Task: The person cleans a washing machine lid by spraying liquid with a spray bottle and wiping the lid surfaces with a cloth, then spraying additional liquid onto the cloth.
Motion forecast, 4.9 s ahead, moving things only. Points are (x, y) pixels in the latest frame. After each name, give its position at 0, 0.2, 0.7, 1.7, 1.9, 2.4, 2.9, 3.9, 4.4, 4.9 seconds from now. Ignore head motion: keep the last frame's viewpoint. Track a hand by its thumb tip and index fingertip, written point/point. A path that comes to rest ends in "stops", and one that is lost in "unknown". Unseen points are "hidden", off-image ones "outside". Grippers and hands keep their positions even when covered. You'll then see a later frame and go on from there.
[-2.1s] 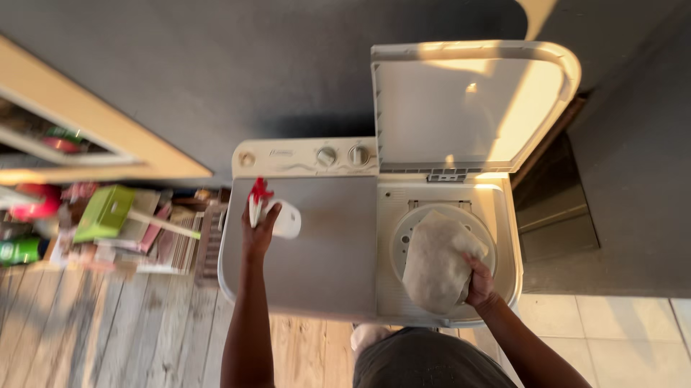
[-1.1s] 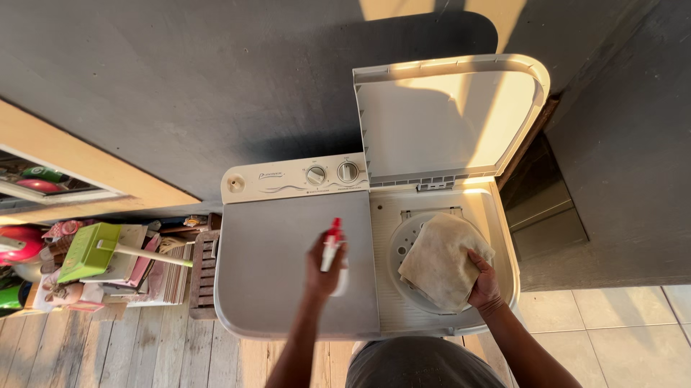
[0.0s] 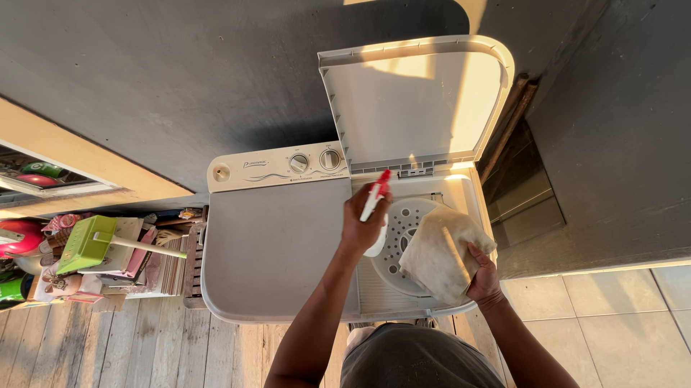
white spray bottle with red nozzle: (375, 218) (359, 219) (341, 231) (276, 241) (269, 241) (263, 240) (268, 242) stops
off-white cleaning cloth: (444, 253) (446, 251) (441, 243) (469, 233) (482, 205) (434, 139) (438, 141) (444, 157) (387, 150) (446, 160)
left hand: (392, 196)/(392, 196) (369, 201)/(371, 201) (353, 221)/(354, 216) (256, 228)/(254, 217) (252, 225)/(248, 214) (271, 244)/(247, 229) (326, 274)/(329, 272) (313, 60)/(327, 69) stops
right hand: (470, 243)/(454, 235) (472, 240)/(460, 230) (467, 233)/(454, 225) (493, 232)/(476, 220) (471, 225)/(487, 209) (414, 148)/(442, 132) (414, 148)/(443, 125) (426, 169)/(420, 154) (366, 163)/(355, 148) (450, 162)/(431, 154)

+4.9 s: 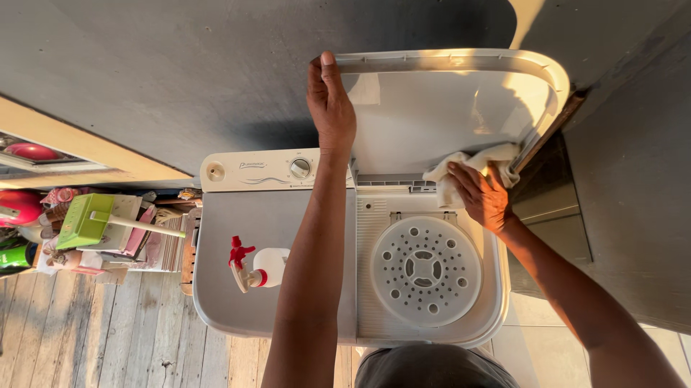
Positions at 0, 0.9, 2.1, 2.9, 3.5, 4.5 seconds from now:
off-white cleaning cloth: (470, 172) (411, 175) (449, 180) (375, 161) (500, 137) (511, 118)
right hand: (474, 176)/(453, 164) (403, 188)/(403, 181) (440, 185)/(444, 176) (363, 170)/(361, 158) (493, 147)/(510, 120) (501, 130)/(512, 102)

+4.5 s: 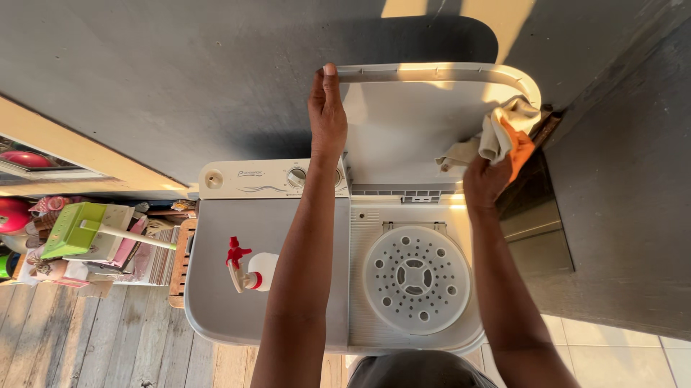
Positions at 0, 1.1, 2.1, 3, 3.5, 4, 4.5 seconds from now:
off-white cleaning cloth: (494, 134) (499, 145) (439, 114) (376, 122) (390, 192) (384, 115) (388, 192)
left hand: (328, 69)/(346, 82) (337, 68)/(348, 89) (342, 68)/(353, 70) (337, 73)/(355, 73) (340, 73)/(341, 68) (337, 74)/(339, 66) (338, 72)/(335, 67)
right hand: (486, 145)/(495, 119) (487, 154)/(500, 134) (434, 124)/(458, 102) (349, 136)/(346, 119) (376, 200)/(369, 187) (358, 133)/(359, 110) (378, 203)/(374, 191)

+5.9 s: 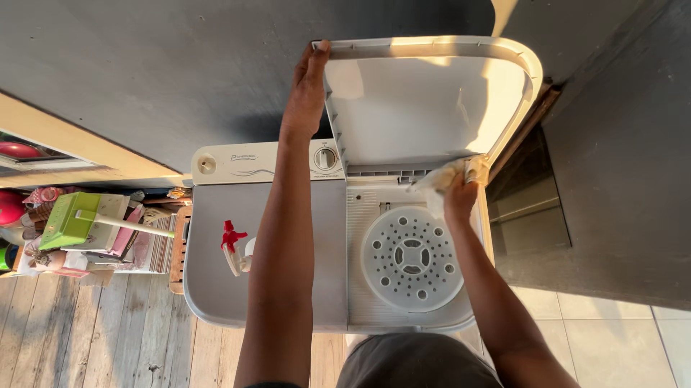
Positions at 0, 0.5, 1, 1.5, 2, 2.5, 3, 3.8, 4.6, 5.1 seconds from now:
off-white cleaning cloth: (449, 180) (456, 97) (351, 89) (462, 94) (355, 89) (353, 167) (434, 176) (363, 196) (471, 184) (410, 97)
left hand: (326, 48)/(327, 44) (322, 43)/(339, 49) (317, 42)/(330, 40) (316, 48)/(332, 56) (319, 50)/(323, 44) (320, 55)/(337, 53) (321, 55)/(330, 39) (332, 54)/(330, 42) (319, 48)/(338, 55) (319, 47)/(337, 51)
right hand: (460, 172)/(461, 171) (475, 91)/(483, 87) (339, 101)/(347, 104) (457, 106)/(467, 90) (355, 100)/(353, 76) (357, 184)/(360, 176) (418, 177)/(419, 160) (356, 186)/(362, 176) (478, 162)/(483, 161) (411, 101)/(418, 59)

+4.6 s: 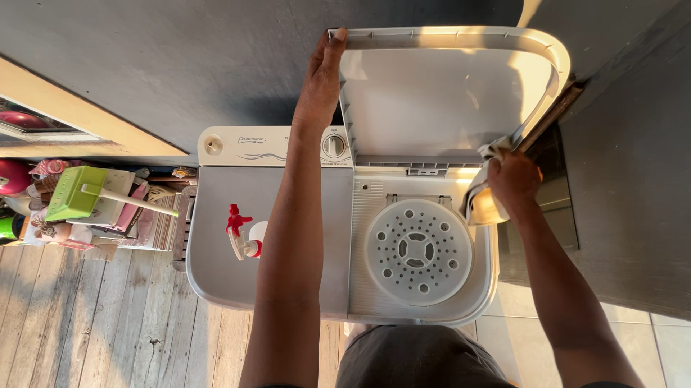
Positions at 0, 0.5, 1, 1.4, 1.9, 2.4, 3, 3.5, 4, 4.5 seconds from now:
off-white cleaning cloth: (486, 183) (432, 89) (476, 93) (468, 163) (468, 125) (397, 75) (465, 114) (440, 138) (430, 167) (390, 160)
left hand: (340, 33)/(358, 41) (340, 32)/(357, 37) (342, 37)/(356, 38) (341, 40)/(354, 51) (342, 36)/(360, 42) (340, 29)/(347, 23) (340, 33)/(356, 44) (335, 40)/(355, 34) (341, 41)/(354, 25) (339, 39)/(354, 21)
right hand: (496, 160)/(500, 159) (431, 93)/(443, 49) (472, 99)/(488, 82) (478, 162)/(485, 159) (498, 114)/(495, 108) (378, 93)/(385, 86) (457, 124)/(471, 97) (426, 144)/(452, 128) (404, 173)/(404, 168) (384, 171)/(384, 169)

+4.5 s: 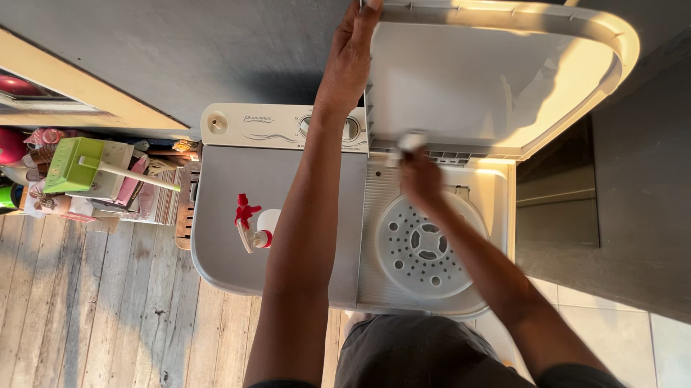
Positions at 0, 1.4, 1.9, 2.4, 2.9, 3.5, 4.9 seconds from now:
off-white cleaning cloth: (411, 145) (383, 166) (515, 176) (558, 69) (437, 66) (572, 80) (379, 107)
left hand: (372, 7)/outside (374, 1)/outside (377, 2)/(398, 3) (374, 2)/(391, 11) outside (369, 0)/(382, 18) (372, 4)/outside
right hand: (404, 158)/(404, 154) (380, 162)/(387, 150) (516, 174)/(524, 163) (522, 89)/(584, 73) (387, 79)/(377, 55) (535, 105)/(572, 66) (373, 129)/(382, 97)

